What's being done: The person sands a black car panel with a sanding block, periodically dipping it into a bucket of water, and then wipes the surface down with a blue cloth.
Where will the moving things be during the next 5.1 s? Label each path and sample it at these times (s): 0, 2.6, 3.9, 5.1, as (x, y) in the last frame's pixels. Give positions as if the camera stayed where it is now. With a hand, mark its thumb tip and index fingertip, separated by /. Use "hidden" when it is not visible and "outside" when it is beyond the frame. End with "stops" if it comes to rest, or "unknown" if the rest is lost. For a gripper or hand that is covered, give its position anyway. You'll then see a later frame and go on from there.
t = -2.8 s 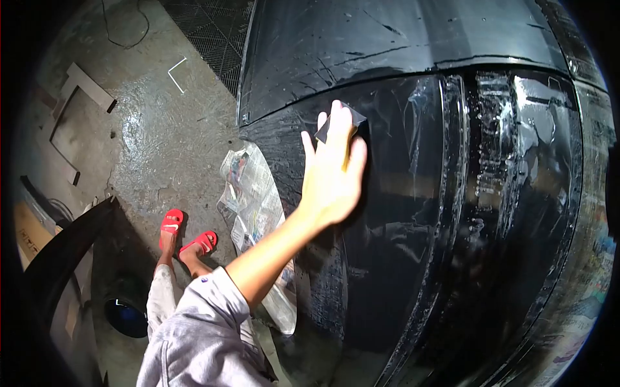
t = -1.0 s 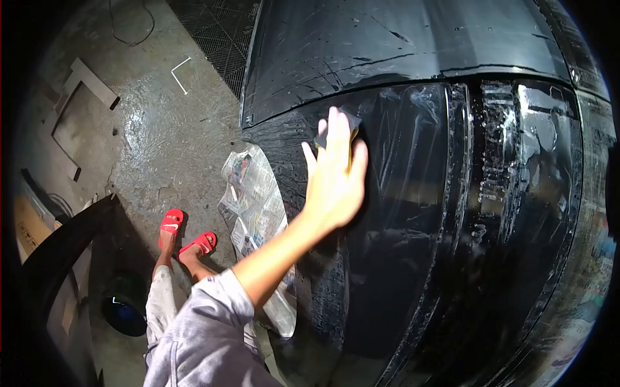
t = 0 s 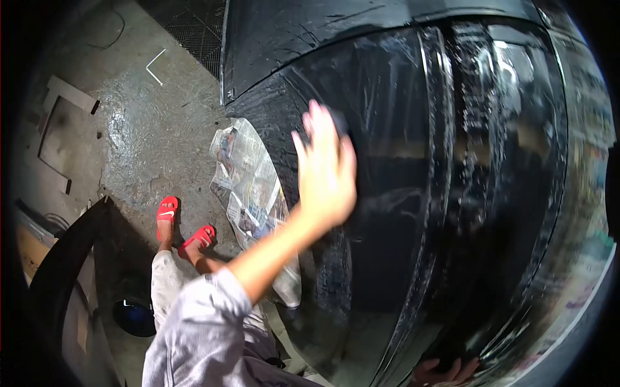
yellow sanding block with dark sandpaper: (330, 126) (310, 245) (359, 227) (322, 174)
left hand: (348, 162)/(329, 119) (253, 255)/(261, 246) (154, 239)/(160, 237) (128, 259)/(133, 257)

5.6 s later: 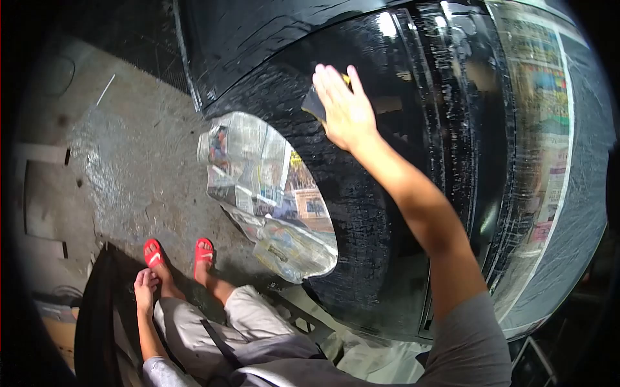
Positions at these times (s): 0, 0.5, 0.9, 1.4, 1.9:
yellow sanding block with dark sandpaper: (325, 99) (320, 108) (367, 269) (370, 289) (381, 329)
left hand: (145, 271)/(149, 269) (197, 221)/(199, 220) (321, 282)/(318, 275) (365, 289)/(359, 283) (408, 269)/(407, 267)
right hand: (331, 115)/(325, 81) (322, 107)/(327, 77) (367, 266)/(364, 245) (383, 296)/(373, 285) (386, 330)/(380, 323)

